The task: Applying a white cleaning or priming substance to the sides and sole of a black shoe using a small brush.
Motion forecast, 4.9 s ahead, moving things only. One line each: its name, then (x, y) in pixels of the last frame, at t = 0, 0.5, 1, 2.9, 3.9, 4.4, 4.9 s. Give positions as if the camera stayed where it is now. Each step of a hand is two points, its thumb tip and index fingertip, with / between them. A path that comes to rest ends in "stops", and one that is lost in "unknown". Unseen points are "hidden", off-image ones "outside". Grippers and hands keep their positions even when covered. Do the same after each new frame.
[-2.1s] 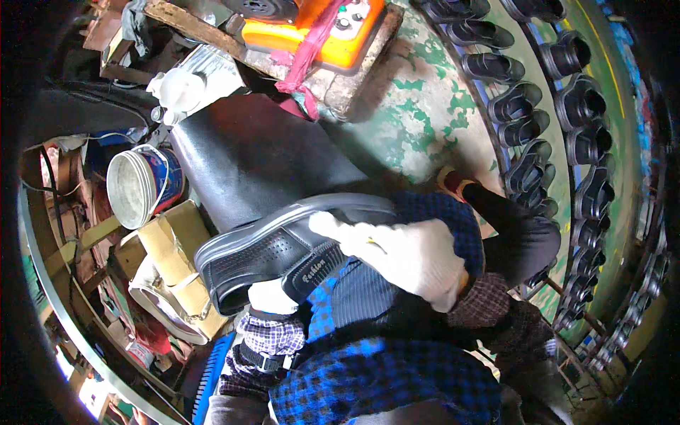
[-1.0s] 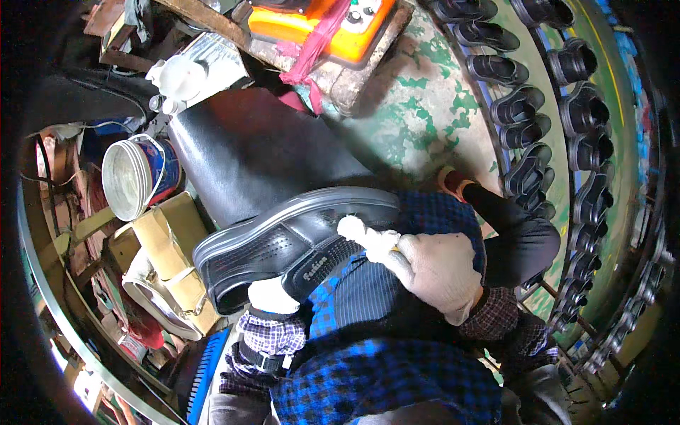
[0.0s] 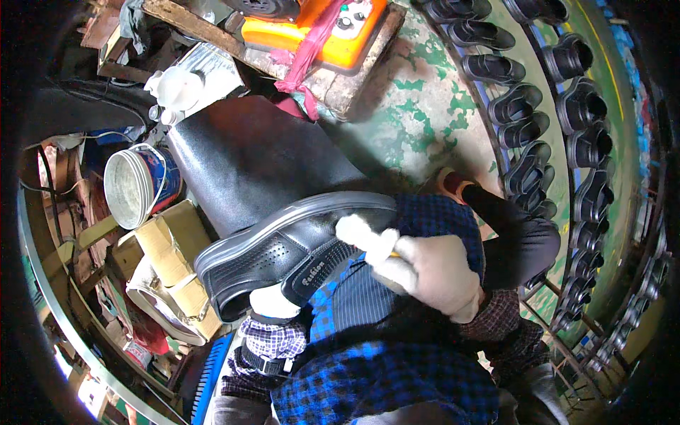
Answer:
white cloth-tipped applicator brush: (373, 241) (360, 243) (382, 229) (351, 218) (368, 234) (371, 220) (361, 250)
small beige rubber pad: (387, 283) (389, 279) (391, 275) hidden (377, 275) (377, 263) (371, 283)
right hand: (375, 263)/(386, 250) (366, 257)/(385, 255) (385, 254)/(388, 243) (364, 239)/(363, 227) (373, 254)/(371, 249) (373, 235)/(373, 233) (368, 251)/(363, 239)

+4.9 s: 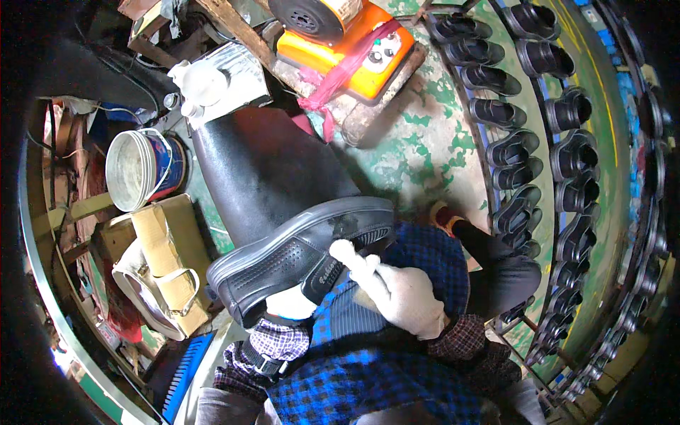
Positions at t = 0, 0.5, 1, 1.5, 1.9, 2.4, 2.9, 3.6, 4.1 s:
white cloth-tipped applicator brush: (359, 267) (382, 210) (351, 218) (336, 222) (353, 220) (326, 186) (413, 172) (401, 222) (377, 226)
small beige rubber pad: (365, 299) (374, 257) hidden hidden hidden hidden hidden hidden hidden
left hand: (306, 253)/(322, 227) (325, 259)/(328, 231) (280, 247)/(313, 225) (300, 243)/(320, 220) (290, 242)/(318, 222) (305, 250)/(323, 225) (284, 245)/(316, 225) (294, 248)/(316, 224) (311, 259)/(321, 231)
right hand: (367, 269)/(362, 257) (377, 234)/(373, 228) (347, 235)/(354, 223) (343, 229)/(348, 226) (344, 235)/(351, 227) (348, 188)/(352, 180) (382, 188)/(388, 177) (359, 246)/(363, 239) (355, 248)/(360, 242)

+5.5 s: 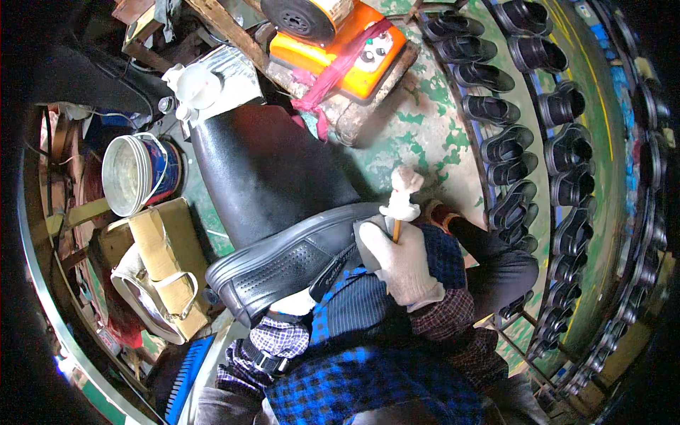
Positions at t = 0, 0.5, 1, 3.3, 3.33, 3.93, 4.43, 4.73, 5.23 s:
black leather shoe: (295, 259) (300, 257) (298, 253) (278, 275) (278, 274) (273, 265) (274, 260) stops
white cloth-tipped applicator brush: (401, 204) (407, 200) (399, 201) (387, 236) (380, 240) (351, 253) (345, 243) (344, 247) (320, 235)
small beige rubber pad: (367, 242) (370, 236) (363, 240) (377, 283) (374, 284) (364, 286) (357, 279) (353, 282) (329, 269)
left hand: (286, 249)/(314, 229) (305, 250)/(322, 229) (284, 249)/(312, 231) (251, 288)/(271, 262) (251, 288)/(270, 262) (311, 260)/(323, 228) (312, 263)/(323, 232) (303, 262)/(316, 230) (299, 259)/(314, 226)
right hand: (364, 229)/(365, 233) (355, 231)/(358, 224) (356, 227)/(359, 222) (382, 257)/(380, 258) (379, 259)/(376, 262) (364, 262)/(385, 265) (347, 251)/(370, 256) (344, 252)/(368, 261) (331, 255)/(357, 258)

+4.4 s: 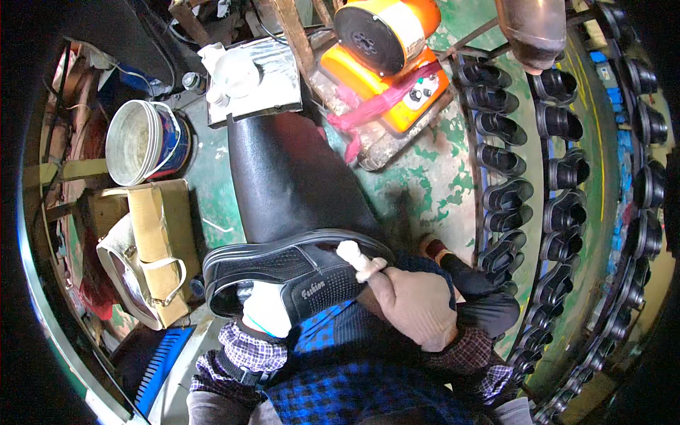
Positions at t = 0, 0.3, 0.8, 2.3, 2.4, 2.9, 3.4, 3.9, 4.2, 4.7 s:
white cloth-tipped applicator brush: (364, 266) (361, 269) (341, 254) (337, 214) (310, 199) (345, 191) (310, 213) (335, 219) (289, 221) (321, 206)
small beige rubber pad: (370, 301) (365, 303) (344, 288) hidden hidden hidden hidden hidden hidden hidden
left hand: (335, 281)/(348, 253) (328, 280)/(341, 250) (324, 276)/(338, 245) (310, 288)/(312, 260) stops
right hand: (367, 274)/(384, 281) (363, 274)/(380, 285) (350, 275)/(371, 281) (335, 237)/(347, 233) (329, 223)/(328, 214) (343, 223)/(347, 212) (327, 238)/(336, 228) (332, 247)/(346, 236) (314, 243)/(326, 232) (329, 236)/(344, 228)

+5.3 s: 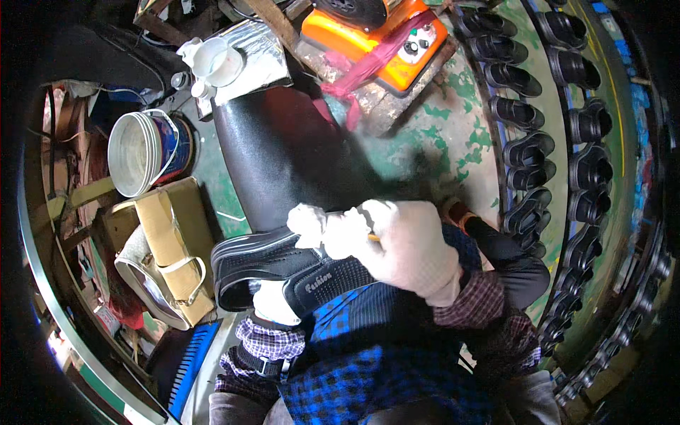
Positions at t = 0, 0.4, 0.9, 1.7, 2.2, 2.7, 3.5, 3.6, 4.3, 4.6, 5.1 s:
white cloth-tipped applicator brush: (337, 229) (336, 235) (345, 210) (372, 204) (378, 220) (389, 220) (389, 218) (384, 226) (380, 230) (421, 244) (383, 243)
small beige rubber pad: hidden hidden hidden (363, 260) (362, 263) (370, 261) (371, 271) (368, 272) (368, 279) (409, 287) (380, 285)
right hand: (344, 229)/(361, 214) (346, 237)/(361, 228) (345, 224)/(366, 224) (364, 220)/(380, 222) (378, 225)/(386, 221) (380, 228)/(389, 223) (379, 243)/(383, 238) (378, 243)/(383, 237) (371, 259)/(375, 247) (414, 264)/(408, 260) (394, 265)/(388, 264)

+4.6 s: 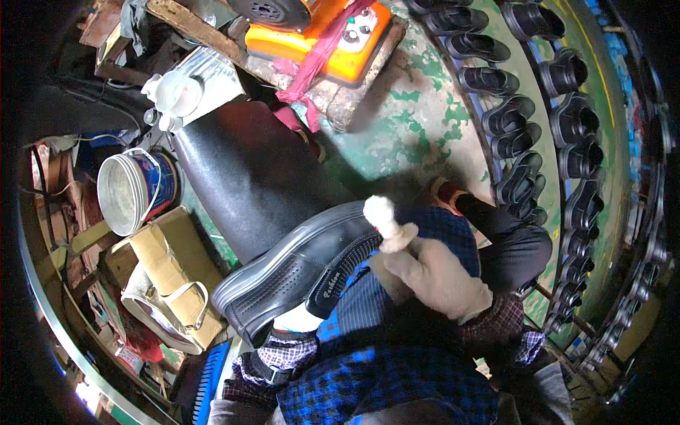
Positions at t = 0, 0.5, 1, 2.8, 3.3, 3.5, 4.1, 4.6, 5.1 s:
black leather shoe: (295, 268) (296, 268) (297, 262) (287, 244) stops
white cloth-tipped applicator brush: (393, 233) (357, 238) (358, 270) (334, 202) (331, 202) (334, 202) (335, 206) (332, 222) (336, 224)
small beige rubber pad: (389, 278) (362, 281) (365, 305) (344, 250) (346, 248) (347, 248) (350, 245) (348, 263) (355, 264)
left hand: (299, 259)/(331, 233) (321, 262)/(326, 231) (295, 255)/(324, 234) (343, 239)/(331, 201) (343, 237)/(331, 199) (316, 227)/(322, 194) (336, 239)/(335, 209) (333, 240)/(328, 210) (330, 236)/(329, 209)
right hand: (387, 254)/(385, 251) (370, 258)/(368, 258) (366, 280)/(367, 277) (343, 231)/(332, 207) (336, 239)/(316, 202) (338, 239)/(327, 211) (342, 242)/(333, 216) (341, 230)/(354, 226) (343, 238)/(363, 238)

